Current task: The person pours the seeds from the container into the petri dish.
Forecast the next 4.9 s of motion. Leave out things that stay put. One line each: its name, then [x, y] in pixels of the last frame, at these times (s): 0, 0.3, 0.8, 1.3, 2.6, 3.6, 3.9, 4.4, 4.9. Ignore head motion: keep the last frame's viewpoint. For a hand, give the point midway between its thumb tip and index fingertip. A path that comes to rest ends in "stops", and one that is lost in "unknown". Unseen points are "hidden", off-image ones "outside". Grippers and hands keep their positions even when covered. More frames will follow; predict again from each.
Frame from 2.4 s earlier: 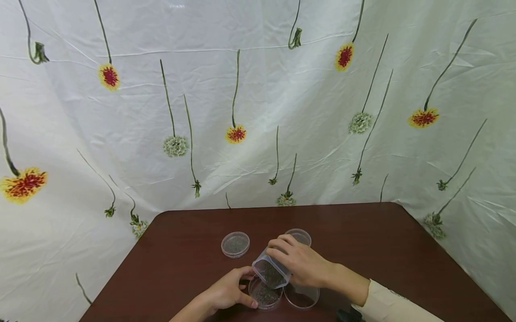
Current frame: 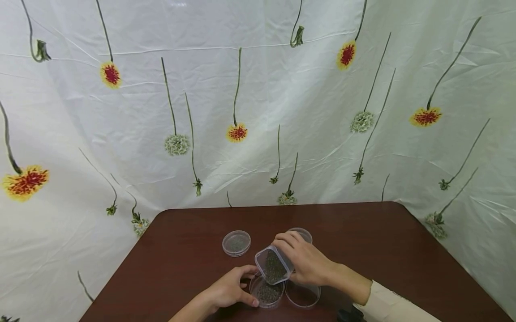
clear square plastic seed container: [277, 263] [278, 263] [278, 261] [276, 257] [278, 251] [281, 249] [284, 249] [301, 240] [328, 230]
right hand: [271, 259] [271, 258] [270, 258] [268, 256] [271, 249] [273, 247] [277, 246] [293, 237] [321, 228]

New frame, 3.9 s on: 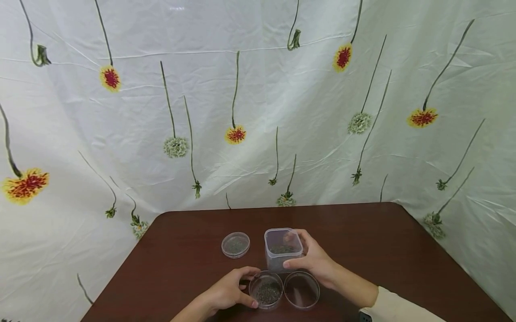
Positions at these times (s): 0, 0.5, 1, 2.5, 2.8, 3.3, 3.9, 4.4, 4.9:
clear square plastic seed container: [283, 250] [299, 240] [327, 230] [362, 235] stops
right hand: [276, 247] [292, 238] [319, 228] [354, 233] [353, 233] [356, 225] [351, 209] [329, 216] [306, 245]

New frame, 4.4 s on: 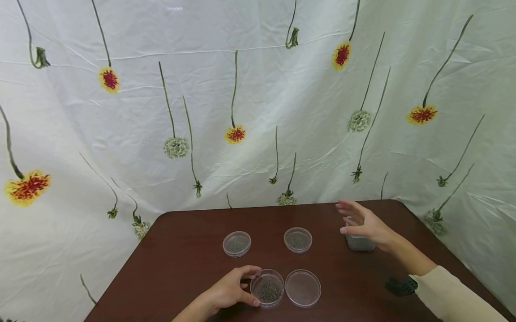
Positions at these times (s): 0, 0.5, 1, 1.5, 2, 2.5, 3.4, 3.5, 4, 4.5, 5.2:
clear round petri dish lid: [303, 288] [303, 288] [303, 288] [303, 288] [302, 287] [299, 280] [275, 274] [273, 274] [267, 283] [267, 285] hidden
right hand: [329, 215] [307, 243] [297, 261] [294, 285] [289, 281] [287, 273] [262, 269] [261, 269] [256, 280] [257, 282] unknown

